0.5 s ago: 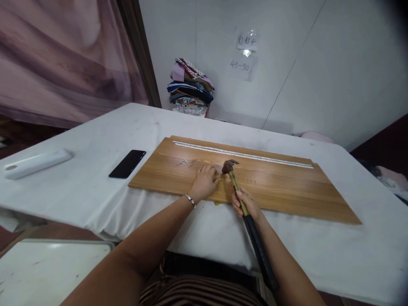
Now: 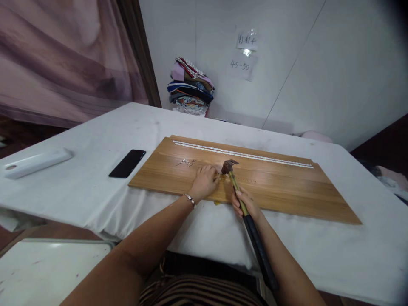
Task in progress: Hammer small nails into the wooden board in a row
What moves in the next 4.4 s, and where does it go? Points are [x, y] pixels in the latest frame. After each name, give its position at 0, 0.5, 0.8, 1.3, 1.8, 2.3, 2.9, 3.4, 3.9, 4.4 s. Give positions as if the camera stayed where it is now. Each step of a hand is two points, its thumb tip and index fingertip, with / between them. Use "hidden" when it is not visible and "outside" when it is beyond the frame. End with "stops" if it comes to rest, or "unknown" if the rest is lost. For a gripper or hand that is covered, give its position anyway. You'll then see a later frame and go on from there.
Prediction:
right hand: [235, 191]/[230, 189] [234, 191]/[230, 188] [235, 191]/[231, 190] [236, 191]/[230, 188] [236, 190]/[232, 189] [235, 181]/[230, 179] [232, 185]/[228, 184] stops

